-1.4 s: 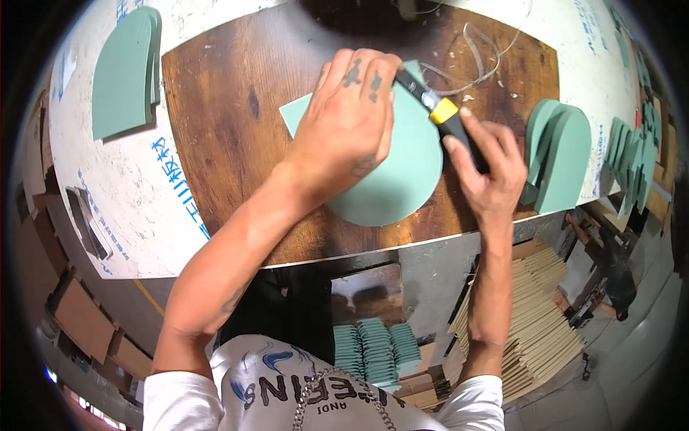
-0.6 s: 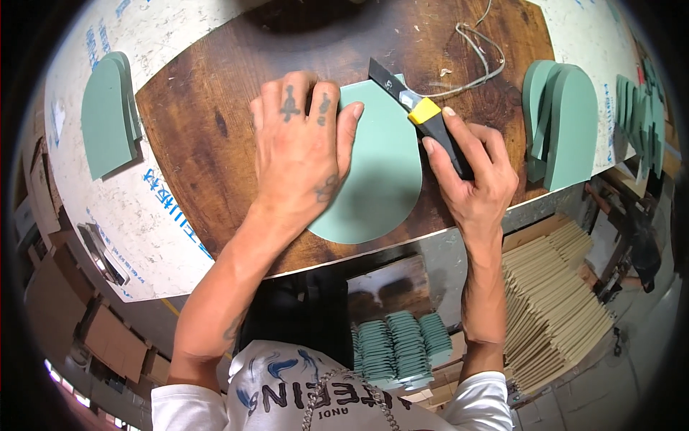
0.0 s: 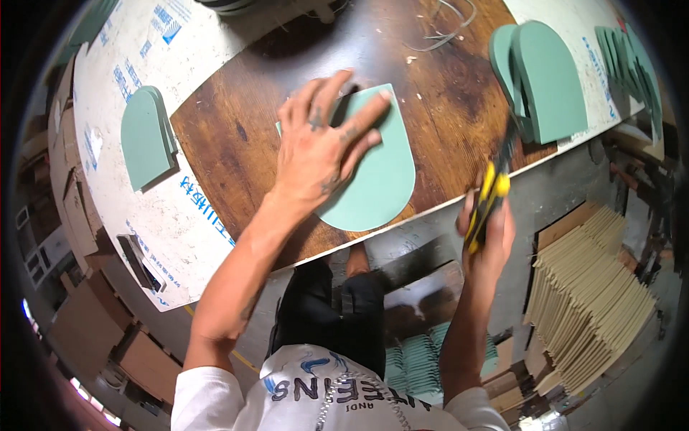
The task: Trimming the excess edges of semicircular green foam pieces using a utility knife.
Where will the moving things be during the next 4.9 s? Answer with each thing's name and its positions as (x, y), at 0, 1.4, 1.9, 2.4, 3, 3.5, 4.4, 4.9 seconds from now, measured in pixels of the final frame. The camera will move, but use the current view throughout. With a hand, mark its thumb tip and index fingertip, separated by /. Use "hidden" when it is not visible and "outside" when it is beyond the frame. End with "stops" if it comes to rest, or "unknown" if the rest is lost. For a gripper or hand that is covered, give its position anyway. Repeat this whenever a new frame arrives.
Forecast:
green arch-shaped foam piece: (358, 157) (365, 197) (368, 200) (367, 199) (347, 187) (354, 194) (335, 184) (340, 191)
yellow and black utility knife: (493, 185) (439, 209) (374, 288) (339, 292) (344, 306) (421, 239) (402, 255) (391, 252)
left hand: (376, 139)/(391, 102) (400, 178)/(411, 143) (403, 180)/(419, 147) (403, 177)/(416, 149) (342, 176)/(318, 123) (380, 170)/(411, 156) (359, 155)/(333, 118) (340, 174)/(305, 122)
right hand: (501, 211)/(476, 181) (436, 213)/(446, 195) (349, 274)/(339, 270) (300, 281)/(287, 275) (316, 273)/(324, 261) (413, 221)/(415, 205) (395, 238)/(391, 224) (387, 249)/(408, 239)

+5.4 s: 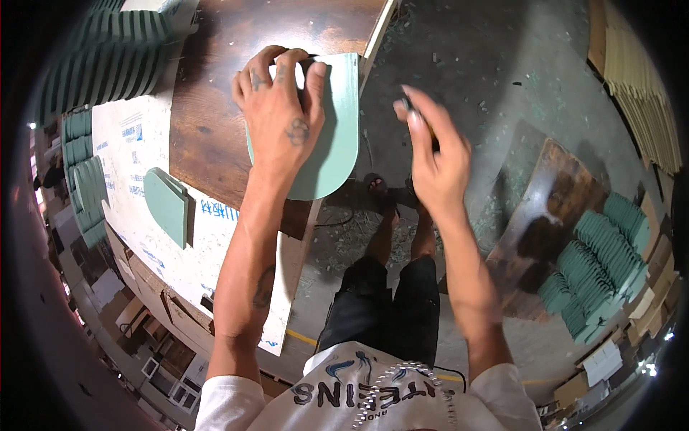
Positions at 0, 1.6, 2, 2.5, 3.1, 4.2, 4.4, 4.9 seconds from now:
green arch-shaped foam piece: (306, 123) (302, 124) (307, 121) (307, 118) (315, 122) (298, 135) (260, 102) (275, 76)
yellow and black utility knife: (418, 121) (384, 153) (394, 105) (375, 153) (412, 147) (401, 210) (407, 254) (423, 231)
left hand: (318, 67)/(303, 51) (300, 83)/(301, 53) (304, 61)/(294, 56) (313, 88)/(288, 49) (299, 102)/(279, 67) (345, 171)/(359, 121) (261, 125)/(257, 65) (256, 52)/(227, 44)
right hand: (415, 114)/(405, 90) (375, 151)/(346, 134) (382, 108)/(360, 85) (376, 138)/(376, 108) (398, 142)/(365, 133) (417, 182)/(410, 179) (409, 230)/(407, 227) (410, 230)/(414, 211)

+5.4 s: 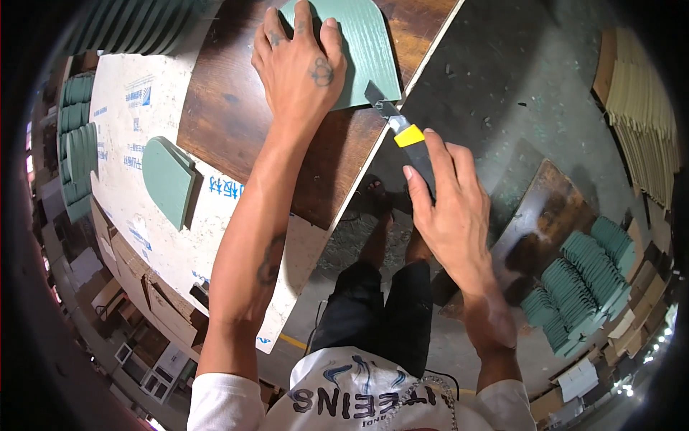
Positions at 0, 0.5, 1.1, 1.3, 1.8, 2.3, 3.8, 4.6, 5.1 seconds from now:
green arch-shaped foam piece: (339, 52) (350, 57) (344, 54) (337, 52) (319, 42) (332, 45) (355, 44) (359, 36) (358, 34)
yellow and black utility knife: (410, 138) (437, 143) (419, 60) (405, 19) (428, 40) outside (449, 63) (447, 49) (433, 25)
left hand: (330, 30)/(302, 7) (331, 28)/(303, 5) (325, 40)/(295, 10) (333, 41)/(301, 11) (315, 16)/(277, 8) (330, 33)/(305, 5) (345, 32)/(305, 11) (346, 20)/(307, 8) (346, 26)/(309, 7)
right hand: (410, 173)/(430, 136) (435, 174)/(452, 131) (424, 81)/(437, 58) (418, 36)/(420, 9) (437, 61)/(440, 29) outside (457, 97)/(461, 50) (463, 78)/(460, 36) (455, 51)/(446, 12)

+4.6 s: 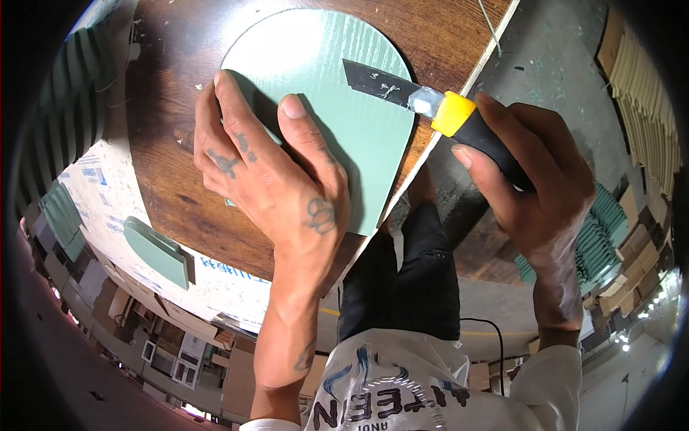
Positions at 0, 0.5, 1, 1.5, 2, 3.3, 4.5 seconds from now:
green arch-shaped foam piece: (321, 116) (319, 114) (326, 111) (325, 110) (327, 107) stops
yellow and black utility knife: (454, 115) (436, 69) (488, 100) (521, 141) (512, 153) (486, 138) (490, 132)
left hand: (294, 100)/(230, 73) (297, 106)/(233, 72) (413, 171)/(416, 117) (411, 178)/(415, 115) (399, 171)/(413, 110) (405, 179)/(419, 131) (398, 178)/(420, 130)
right hand: (469, 157)/(478, 104) (465, 111)/(463, 56) (511, 124)/(498, 90) (550, 166)/(517, 134) (511, 195)/(531, 133) (493, 176)/(512, 120) (495, 172)/(514, 111)

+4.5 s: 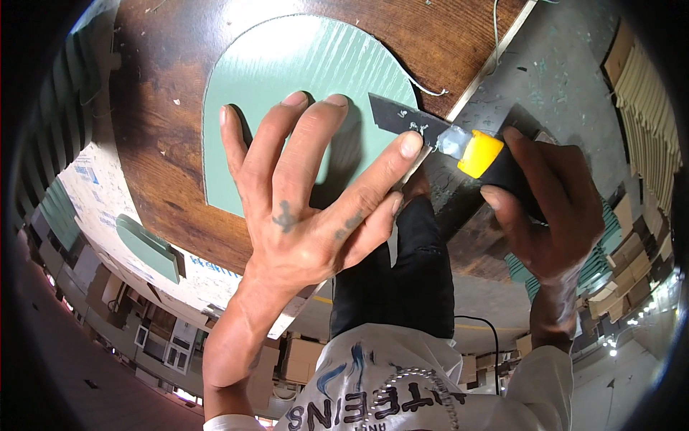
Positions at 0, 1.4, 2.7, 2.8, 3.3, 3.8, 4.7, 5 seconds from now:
yellow and black utility knife: (480, 154) (472, 157) (524, 141) (522, 159) (525, 171) (482, 151) (477, 141) (476, 122)
left hand: (380, 195)/(404, 150) (384, 204)/(404, 154) (391, 191)/(401, 121) (387, 188)/(387, 118) (382, 196)/(415, 143) (389, 187)/(406, 144) (386, 183)/(401, 132) (393, 180)/(394, 113)
right hand: (482, 196)/(509, 133) (472, 201)/(499, 128) (533, 183)/(537, 116) (529, 204)/(539, 124) (509, 220)/(539, 143) (484, 195)/(514, 127) (480, 184)/(504, 116) (483, 166)/(506, 99)

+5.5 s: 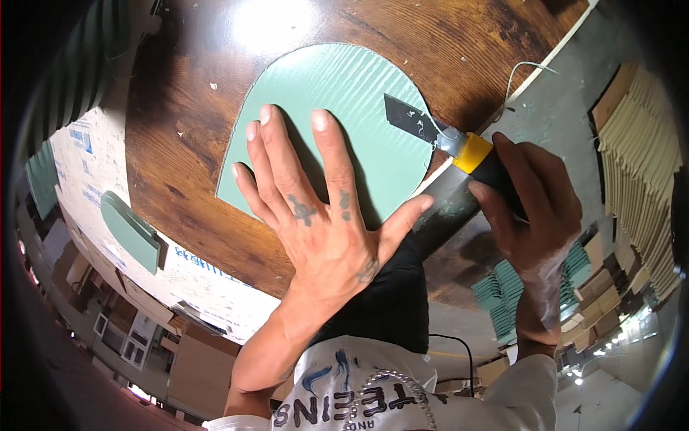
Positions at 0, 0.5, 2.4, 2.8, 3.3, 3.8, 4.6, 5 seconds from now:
green arch-shaped foam piece: (328, 140) (328, 138) (279, 124) (264, 123) (256, 99) (255, 104) (272, 106) (261, 108)
yellow and black utility knife: (472, 154) (456, 104) (425, 115) (388, 56) (395, 69) outside outside (490, 87)
left hand: (416, 200)/(330, 108) (415, 195)/(350, 119) (243, 85)/(187, 88) (236, 86)/(186, 86) (207, 57)/(192, 55) (214, 62)/(192, 55) (230, 61)/(211, 49) (266, 47)/(261, 3)
right hand: (477, 186)/(495, 139) (466, 143)/(479, 90) (437, 151)/(449, 96) (419, 83)/(397, 28) (413, 101)/(416, 53) (303, 6)/outside outside (499, 112)/(508, 86)

